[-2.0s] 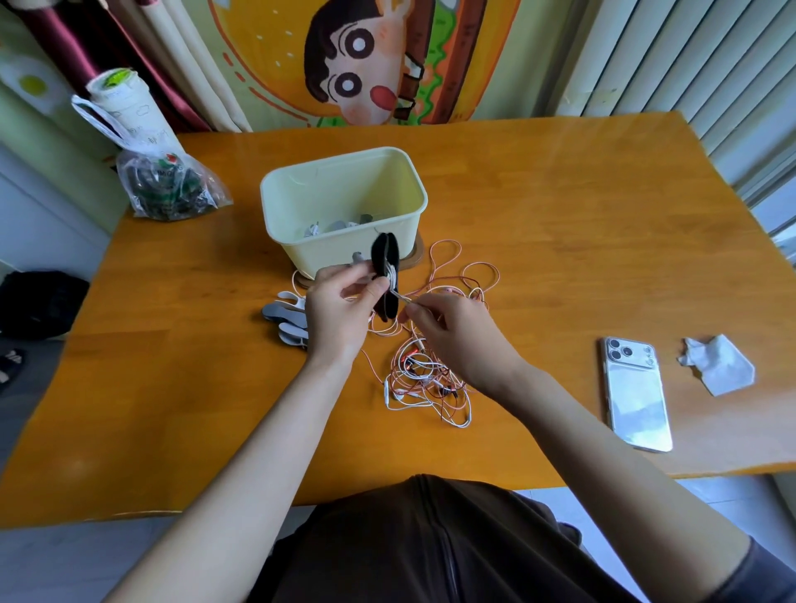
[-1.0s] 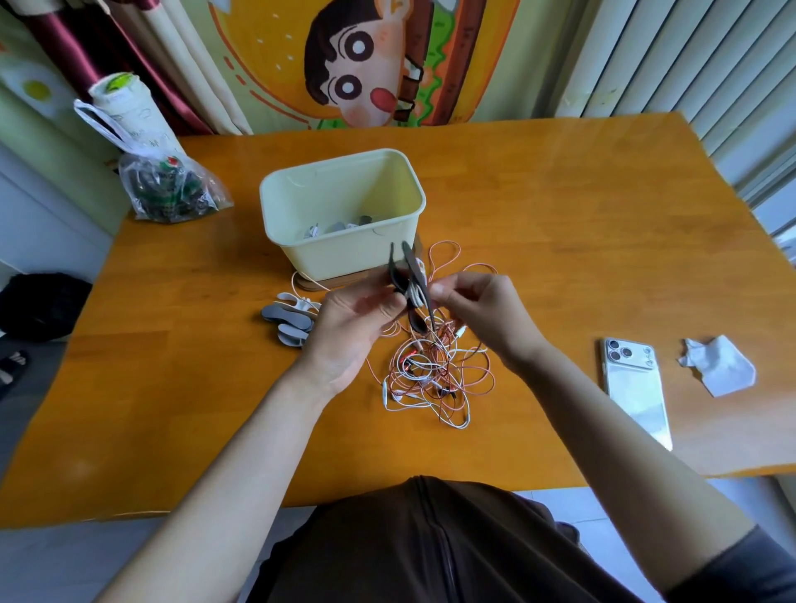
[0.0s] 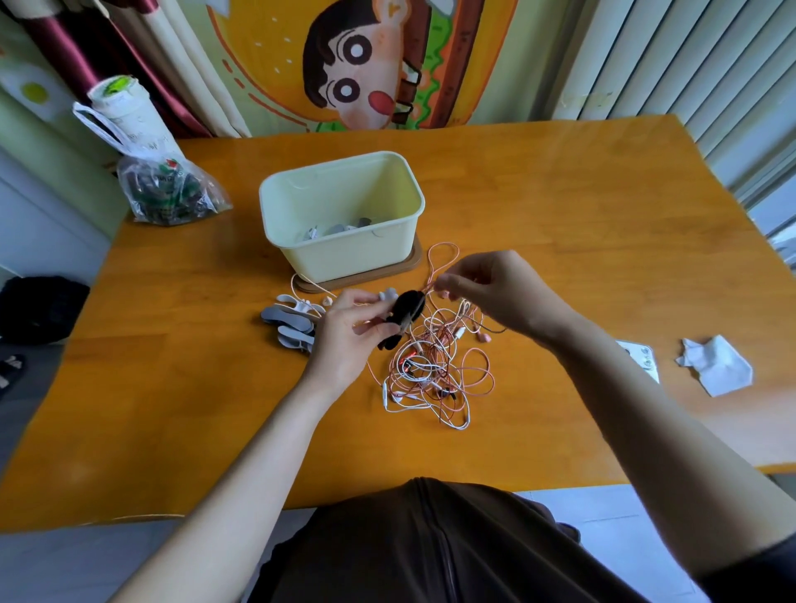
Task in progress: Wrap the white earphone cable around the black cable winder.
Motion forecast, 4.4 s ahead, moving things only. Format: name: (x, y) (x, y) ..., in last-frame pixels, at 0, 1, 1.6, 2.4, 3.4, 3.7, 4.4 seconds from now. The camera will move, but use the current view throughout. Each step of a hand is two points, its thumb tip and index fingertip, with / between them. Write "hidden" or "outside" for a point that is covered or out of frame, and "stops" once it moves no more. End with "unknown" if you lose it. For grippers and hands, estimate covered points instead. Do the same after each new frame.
black cable winder: (402, 318) (372, 269) (416, 319) (378, 266) (435, 335) (413, 292) (393, 308)
white earphone cable: (408, 323) (375, 272) (419, 328) (380, 266) (440, 335) (418, 297) (399, 314)
left hand: (392, 325)/(388, 292) (367, 278)/(362, 255) (406, 328)/(413, 288) (371, 274)/(377, 254) (426, 343)/(432, 301) (411, 303)/(421, 279) (387, 316)/(385, 285)
right hand: (434, 277)/(444, 298) (408, 312)/(400, 329) (433, 272)/(441, 298) (413, 307)/(406, 326) (446, 294)/(448, 311) (429, 295)/(429, 317) (413, 303)/(408, 323)

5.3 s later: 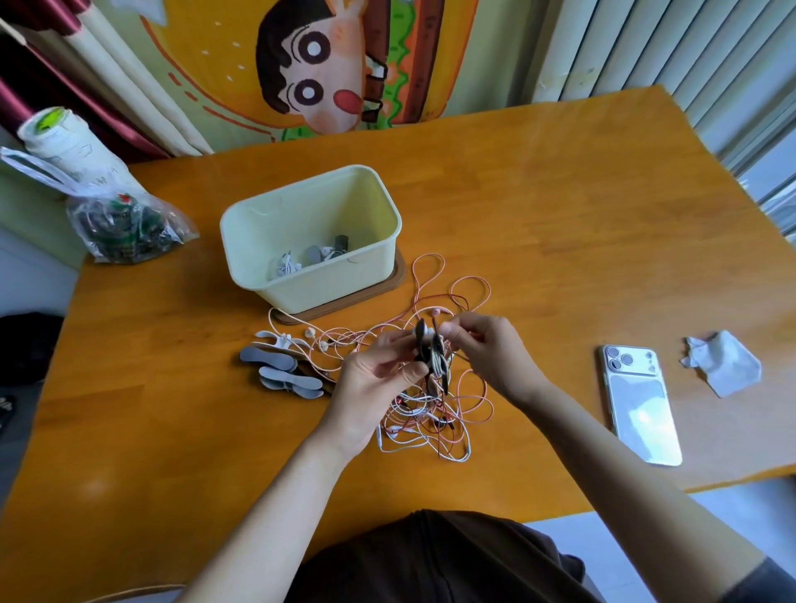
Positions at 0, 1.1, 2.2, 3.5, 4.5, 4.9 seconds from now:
black cable winder: (432, 356) (363, 346) (267, 302) (418, 387) (361, 348) (365, 370)
white earphone cable: (438, 361) (366, 353) (272, 305) (425, 386) (364, 352) (372, 368)
left hand: (434, 364)/(437, 336) (354, 354)/(352, 320) (262, 316)/(262, 290) (418, 400)/(419, 363) (352, 353)/(349, 324) (365, 367)/(375, 343)
right hand: (436, 324)/(443, 345) (375, 316)/(382, 343) (315, 359)/(307, 378) (427, 355)/(442, 386) (382, 345)/(378, 357) (368, 339)/(373, 341)

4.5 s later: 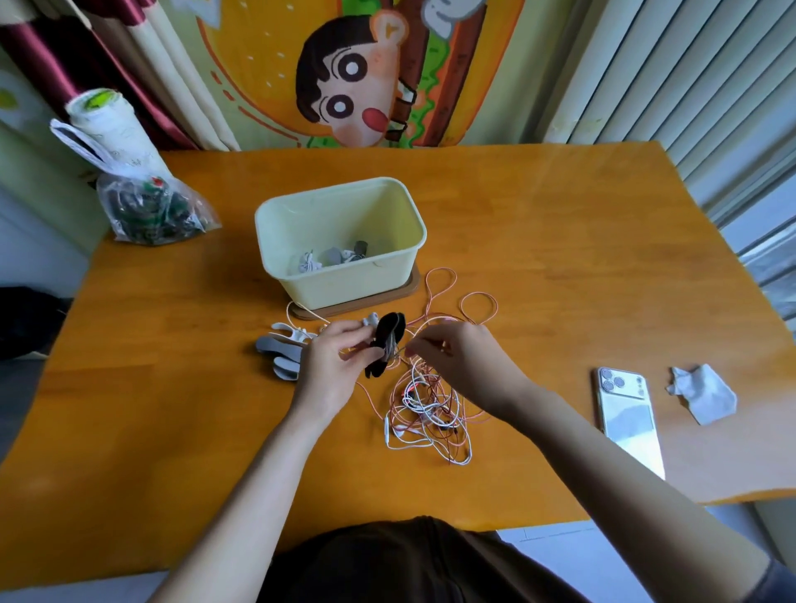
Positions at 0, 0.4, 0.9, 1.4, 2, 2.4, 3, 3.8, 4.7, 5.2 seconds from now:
black cable winder: (386, 343) (391, 364) (410, 362) (409, 344) (409, 346) (413, 330) (415, 334) (399, 327) (406, 328) (410, 324)
white earphone cable: (391, 347) (399, 361) (413, 367) (418, 339) (418, 342) (418, 325) (424, 327) (406, 315) (414, 323) (418, 323)
left hand: (378, 347)/(376, 320) (391, 360)/(402, 339) (409, 367)/(414, 347) (414, 345)/(404, 338) (414, 354)/(403, 335) (409, 341)/(410, 326) (412, 343)/(411, 321) (405, 334)/(399, 319) (402, 332)/(410, 320) (406, 328)/(410, 314)
right hand: (412, 340)/(406, 352) (401, 333)/(404, 336) (406, 334)/(419, 346) (435, 317)/(434, 328) (415, 318)/(423, 328) (423, 307)/(430, 314) (424, 311)/(435, 317) (412, 327)/(412, 322) (435, 303)/(431, 303) (424, 306)/(424, 310)

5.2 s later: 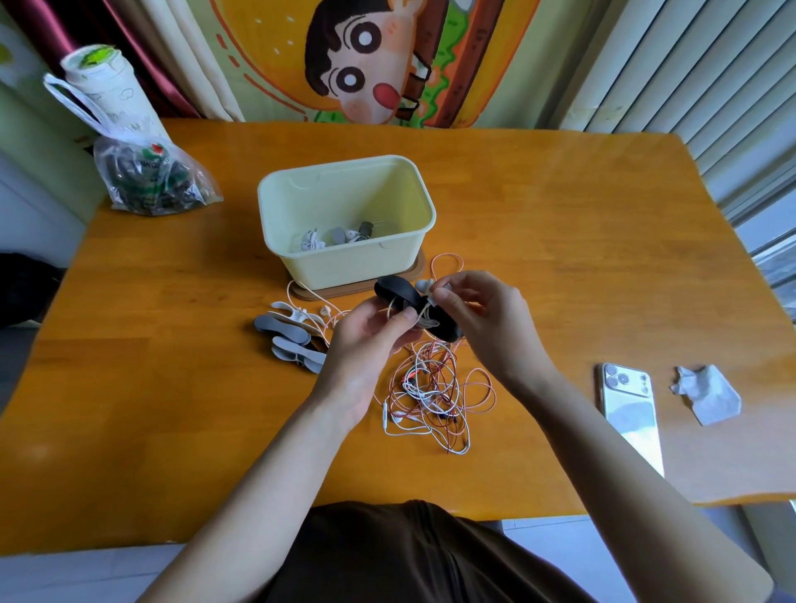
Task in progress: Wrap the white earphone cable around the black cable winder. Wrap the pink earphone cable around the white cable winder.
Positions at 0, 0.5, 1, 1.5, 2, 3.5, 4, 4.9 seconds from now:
black cable winder: (417, 308) (413, 315) (410, 314) (409, 313) (406, 300) (345, 241) (337, 233) (337, 233)
white earphone cable: (425, 307) (420, 309) (418, 307) (420, 302) (420, 290) (345, 245) (348, 237) (348, 237)
pink earphone cable: (423, 351) (423, 351) (423, 351) (423, 351) (423, 351) (423, 351) (423, 351) (388, 350)
left hand: (412, 312)/(416, 298) (414, 318)/(415, 302) (415, 319)/(413, 299) (413, 320)/(410, 294) (414, 308)/(408, 273) (313, 260)/(315, 255) (309, 256)/(312, 250) (309, 349)/(314, 342)
right hand: (433, 290)/(432, 294) (426, 298)/(427, 305) (425, 298)/(431, 299) (420, 303)/(431, 293) (427, 293)/(436, 270) (342, 232)/(348, 222) (334, 196)/(328, 187) (372, 354)/(370, 347)

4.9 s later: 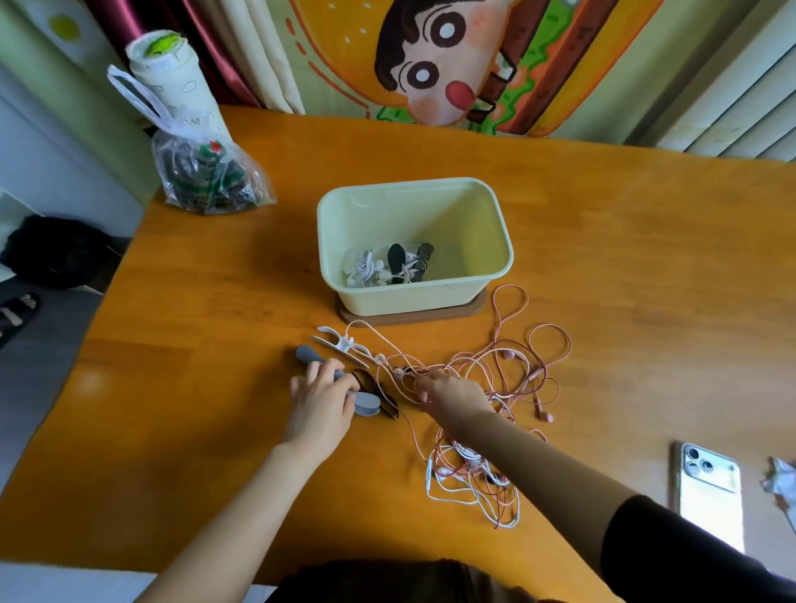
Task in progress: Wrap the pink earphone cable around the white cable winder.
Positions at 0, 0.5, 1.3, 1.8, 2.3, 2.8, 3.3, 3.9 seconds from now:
pink earphone cable: (429, 377) (420, 370) (441, 347) (452, 311) (448, 317) (475, 338) (481, 333) (461, 349)
left hand: (354, 386)/(358, 376) (395, 367)/(407, 376) (403, 348)/(408, 348) (391, 333)/(412, 353) (424, 312)/(464, 305) (461, 398)/(480, 402) (472, 397)/(465, 384) (460, 360)/(476, 371)
right hand: (419, 397)/(417, 387) (431, 392)/(427, 355) (516, 305)/(501, 309) (492, 304)/(494, 301) (449, 391)/(447, 404) (514, 333)/(503, 362) (515, 324)/(500, 347) (456, 386)/(462, 364)

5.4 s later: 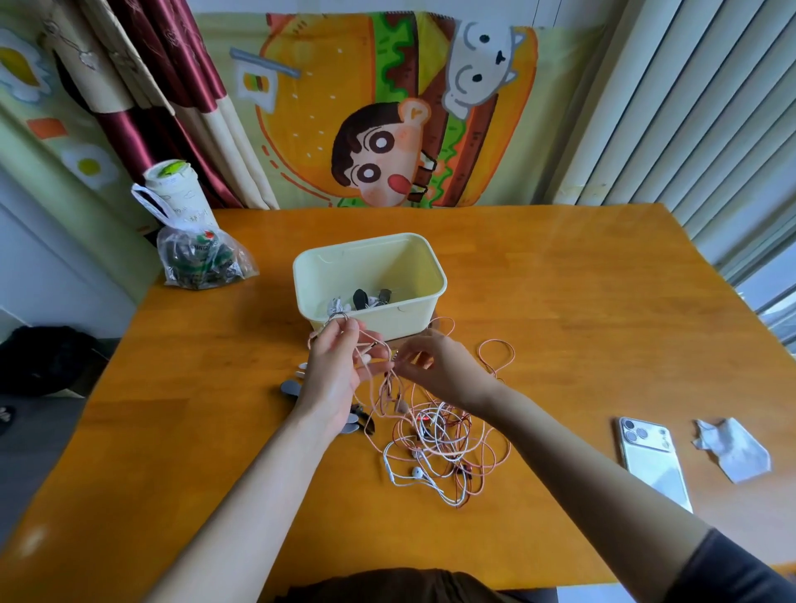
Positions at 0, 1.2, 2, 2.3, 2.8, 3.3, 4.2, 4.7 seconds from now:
pink earphone cable: (388, 367) (405, 384) (405, 380) (405, 377) (407, 381) (414, 369) (411, 371) (405, 377)
left hand: (353, 321)/(368, 327) (404, 364)/(394, 376) (392, 349)/(390, 360) (385, 351)/(387, 360) (400, 350)/(417, 364) (400, 365)/(396, 372) (386, 349)/(395, 350) (381, 341)/(390, 346)
right hand: (391, 361)/(391, 361) (406, 369)/(410, 344) (415, 365)/(415, 357) (429, 360)/(414, 357) (417, 353)/(404, 351) (423, 314)/(420, 332) (427, 341)/(426, 340) (413, 368)/(409, 363)

